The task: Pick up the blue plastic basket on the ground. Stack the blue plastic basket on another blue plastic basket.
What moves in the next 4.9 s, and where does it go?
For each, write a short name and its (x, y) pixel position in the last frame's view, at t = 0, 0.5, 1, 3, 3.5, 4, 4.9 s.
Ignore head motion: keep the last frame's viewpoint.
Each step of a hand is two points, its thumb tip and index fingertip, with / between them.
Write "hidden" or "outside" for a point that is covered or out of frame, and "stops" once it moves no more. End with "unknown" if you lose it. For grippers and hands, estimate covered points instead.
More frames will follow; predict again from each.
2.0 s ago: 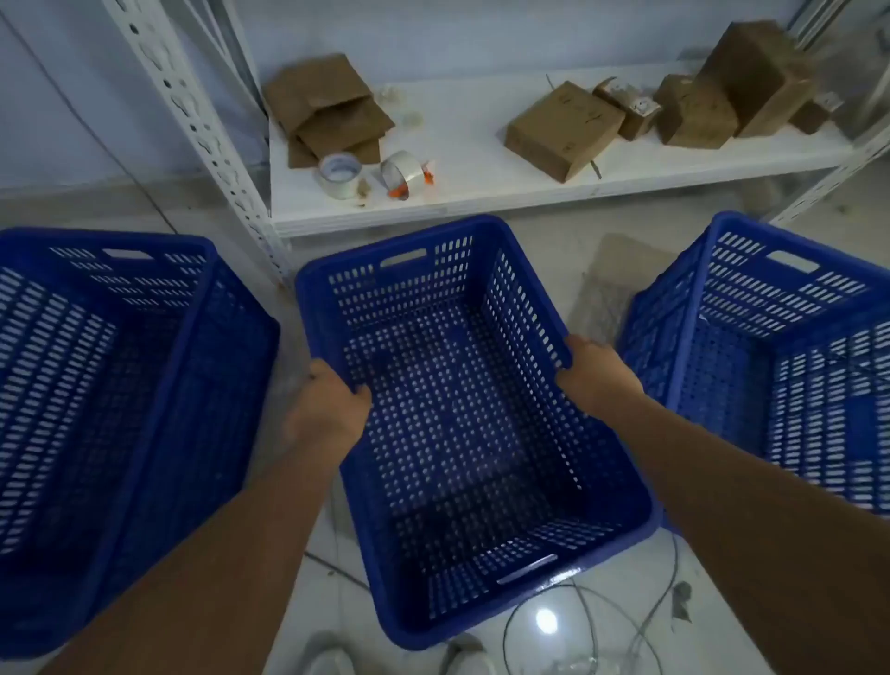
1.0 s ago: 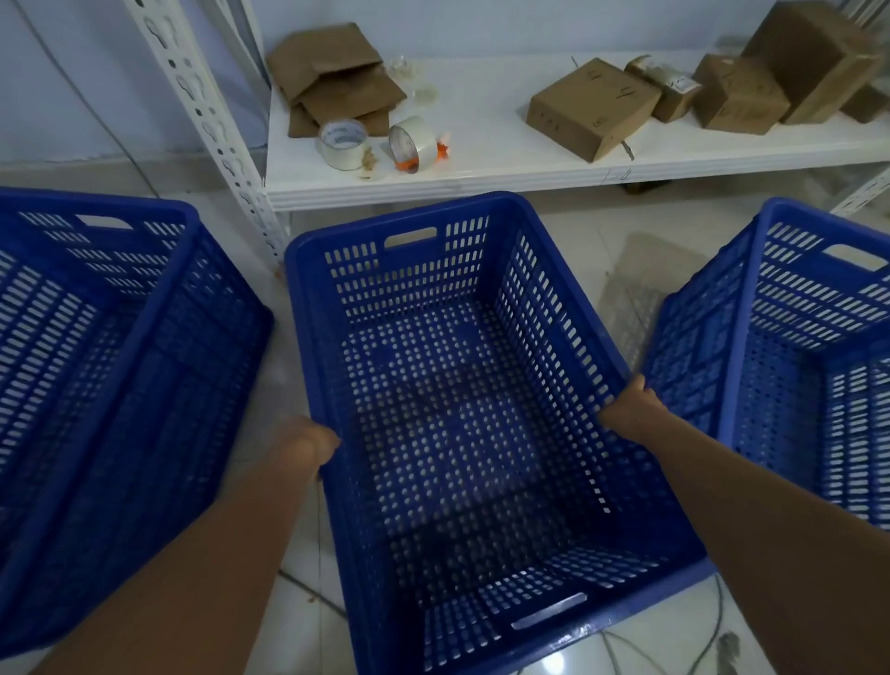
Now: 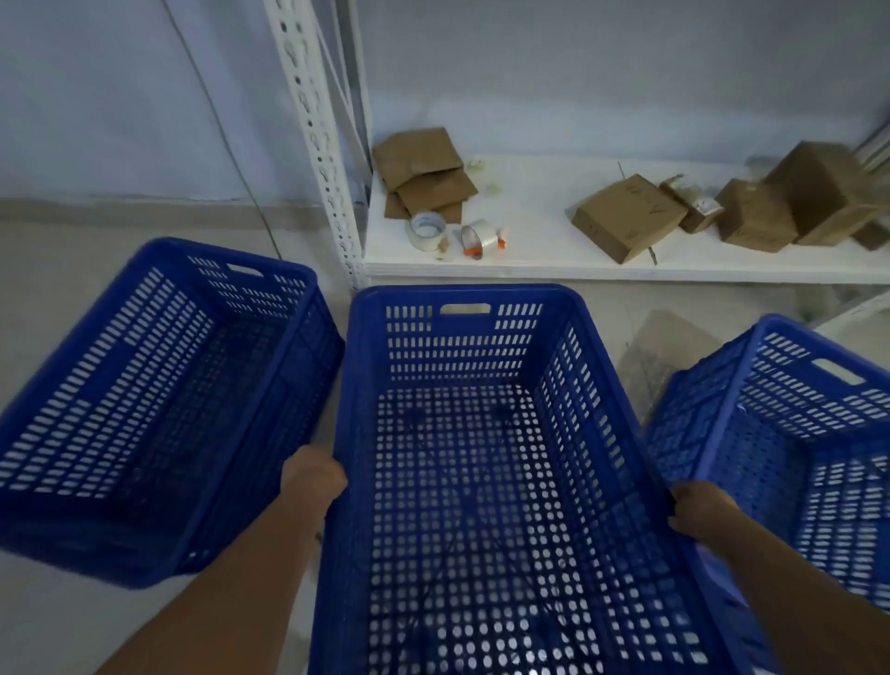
dark blue plastic basket: (494, 508) (428, 443) (108, 312) outside outside outside outside
left hand: (331, 471)/(330, 476) (159, 357)/(160, 366) outside unknown
right hand: (666, 496)/(669, 485) (736, 486)/(733, 487) (711, 333)/(692, 336) outside/(75, 326) (78, 327)/(133, 331) (104, 349)/(144, 355) (84, 402)/(79, 402)

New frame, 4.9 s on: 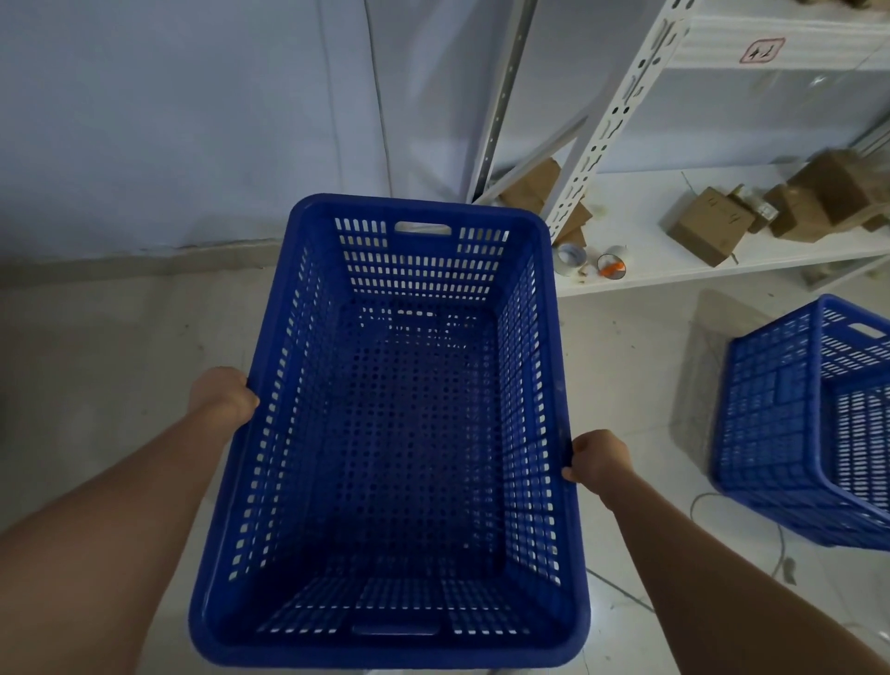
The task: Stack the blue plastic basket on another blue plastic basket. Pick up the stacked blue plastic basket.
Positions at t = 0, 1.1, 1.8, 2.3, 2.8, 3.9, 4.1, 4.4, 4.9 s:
dark blue plastic basket: (406, 429) (407, 427) (409, 425) (410, 453) (435, 493) stops
left hand: (246, 399)/(244, 405) (242, 395)/(245, 392) (285, 357)/(280, 355) (305, 298)/(310, 305) (325, 66)/(269, 51) unknown
right hand: (567, 472)/(570, 473) (568, 472)/(567, 473) (558, 425)/(557, 404) (571, 381)/(565, 381) (719, 289)/(687, 266) unknown

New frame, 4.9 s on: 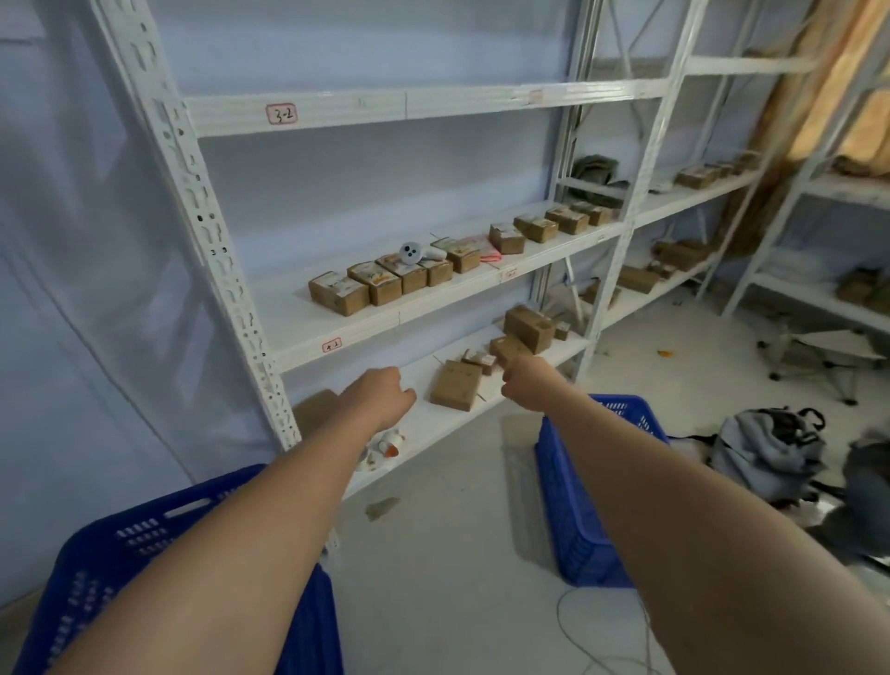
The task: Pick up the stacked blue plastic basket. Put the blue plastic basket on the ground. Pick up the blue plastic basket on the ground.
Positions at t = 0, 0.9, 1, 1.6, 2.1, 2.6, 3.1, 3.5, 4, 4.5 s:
blue plastic basket: (591, 487) (591, 487) (591, 487) (591, 487) (632, 463) (619, 479) (623, 495) (619, 487) (615, 402) (608, 347)
left hand: (410, 385)/(396, 381) (625, 315)/(610, 314) (630, 317)/(615, 315) (625, 380)/(608, 380) (605, 461)/(583, 457) (584, 484)/(559, 481) (570, 481)/(573, 483) (563, 469)/(563, 473) (540, 390)/(538, 400) (503, 343)/(496, 355)
right hand: (511, 384)/(508, 375) (695, 343)/(698, 352) (699, 344)/(702, 350) (697, 406)/(695, 411) (692, 484)/(694, 477) (689, 501)/(705, 495) (701, 503)/(710, 511) (704, 496)/(709, 510) (708, 427)/(712, 442) (716, 386)/(720, 409)

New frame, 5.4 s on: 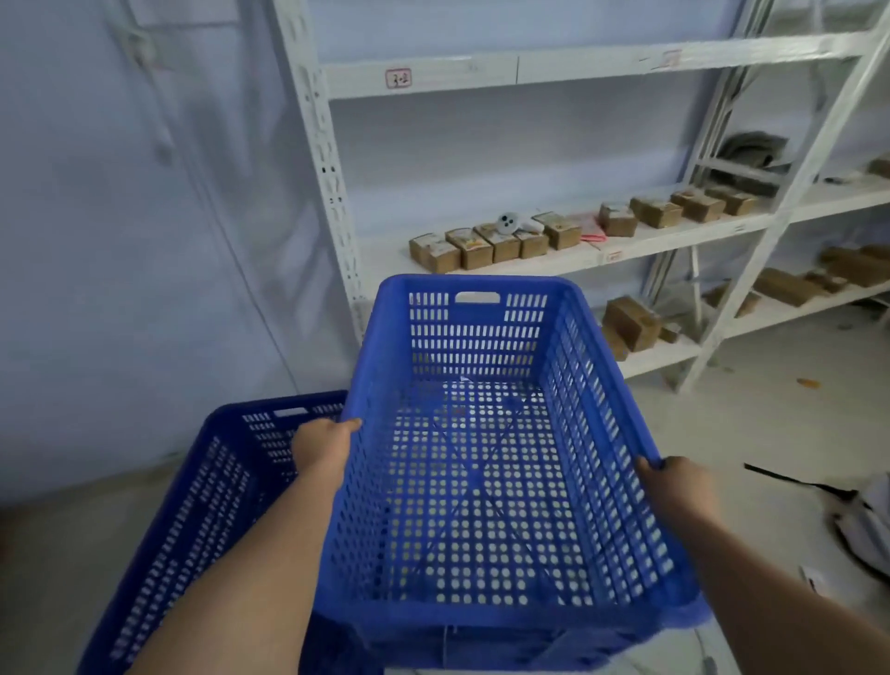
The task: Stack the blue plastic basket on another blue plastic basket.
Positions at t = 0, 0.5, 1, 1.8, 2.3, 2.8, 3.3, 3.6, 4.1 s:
blue plastic basket: (487, 466) (271, 478) (149, 488) (134, 475) (132, 479) (135, 482) (136, 483) (136, 482) (142, 478)
left hand: (356, 419)/(341, 441) (133, 451)/(91, 476) (27, 462)/outside (19, 456)/outside (24, 463)/(5, 482) (25, 468)/(12, 484) (24, 469)/(14, 484) (24, 469)/(15, 485) (24, 469)/(23, 490)
right hand: (638, 463)/(648, 490) (424, 464)/(434, 485) (296, 478)/(309, 501) (270, 464)/(283, 484) (267, 470)/(278, 492) stops

